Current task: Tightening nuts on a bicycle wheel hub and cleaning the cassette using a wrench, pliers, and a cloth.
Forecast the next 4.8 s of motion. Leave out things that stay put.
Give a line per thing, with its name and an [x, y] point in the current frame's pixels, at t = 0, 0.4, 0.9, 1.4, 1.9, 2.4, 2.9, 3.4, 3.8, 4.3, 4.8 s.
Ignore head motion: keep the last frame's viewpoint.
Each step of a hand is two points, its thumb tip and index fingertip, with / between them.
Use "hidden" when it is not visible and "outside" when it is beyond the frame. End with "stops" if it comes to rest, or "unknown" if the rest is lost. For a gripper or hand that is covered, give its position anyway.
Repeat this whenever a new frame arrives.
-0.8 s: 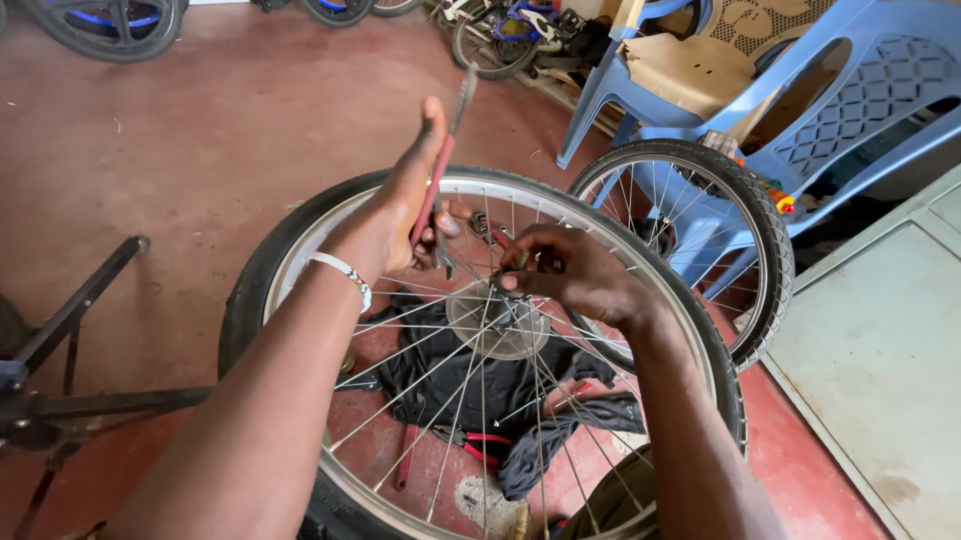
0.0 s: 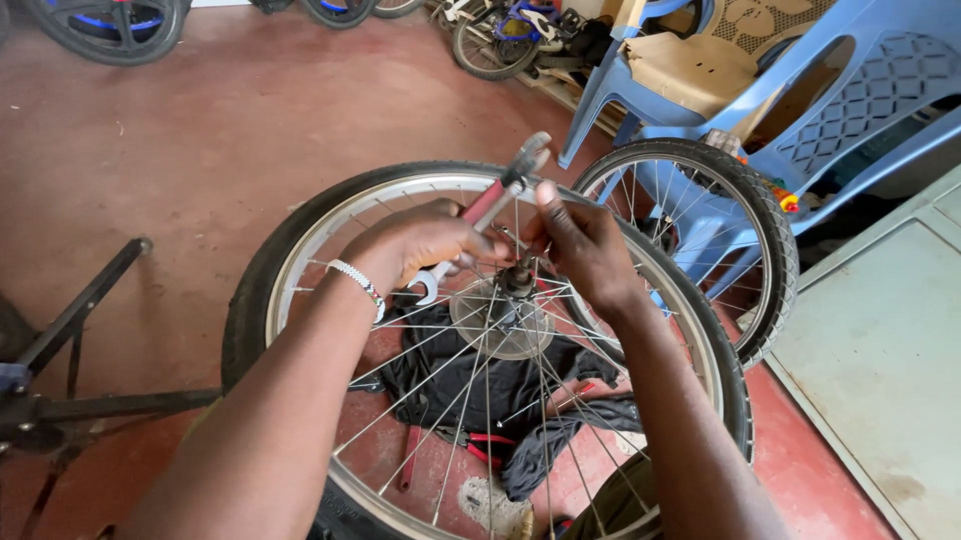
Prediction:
red-handled wrench and silver spanner: [480, 213] [488, 224] [495, 217] [462, 189] [456, 190] [452, 196] [473, 204] [488, 218] [481, 208] [481, 220] [471, 211]
left hand: [506, 252]/[488, 237] [514, 270]/[509, 254] [516, 248]/[499, 242] [478, 220]/[471, 217] [484, 162]/[480, 223] [464, 222]/[464, 237] [493, 233]/[495, 244] [511, 250]/[509, 244] [504, 235]/[503, 231] [502, 267]/[506, 239] [472, 255]/[502, 229]
right hand: [542, 198]/[528, 244] [578, 178]/[549, 225] [584, 181]/[552, 226] [574, 183]/[550, 223] [567, 195]/[546, 226] [556, 215]/[536, 226] [549, 207]/[532, 246] [555, 198]/[538, 241] [551, 208]/[537, 244] [555, 213]/[539, 246] [556, 216]/[537, 240]

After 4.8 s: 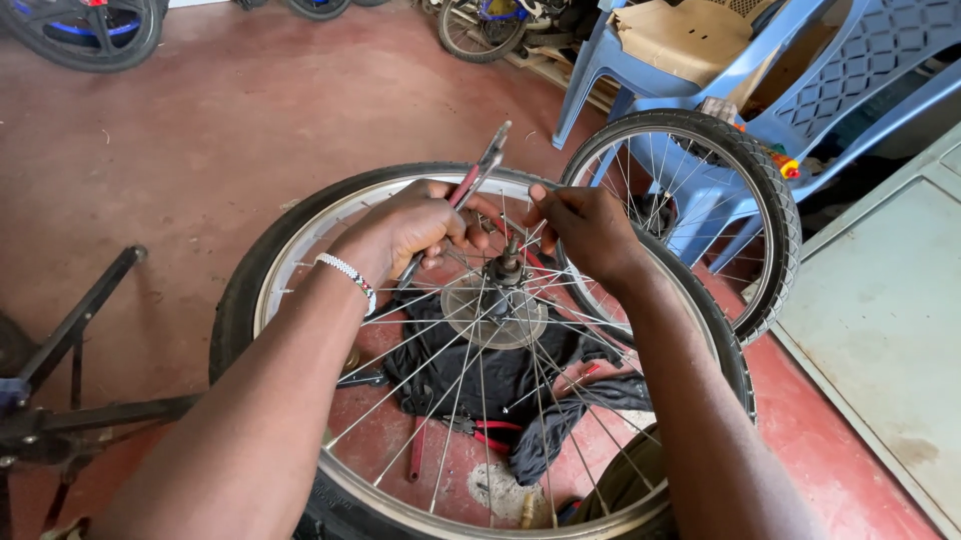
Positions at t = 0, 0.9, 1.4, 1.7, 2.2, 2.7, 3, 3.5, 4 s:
red-handled wrench and silver spanner: [458, 199] [474, 200] [476, 199] [480, 200] [472, 200] [473, 212] stops
left hand: [461, 244]/[491, 216] [476, 241]/[505, 220] [473, 235]/[499, 224] [478, 239]/[500, 223] [475, 235]/[489, 225] [484, 240]/[470, 233] [490, 253]/[464, 230] [474, 255]/[469, 245] [483, 263]/[467, 241]
right hand: [544, 198]/[527, 225] [528, 210]/[535, 203] [528, 222]/[534, 220] [527, 223]/[535, 228] [506, 263]/[516, 247] [506, 271]/[493, 244] [507, 262]/[511, 253] [482, 280]/[472, 242] [510, 278]/[500, 255]

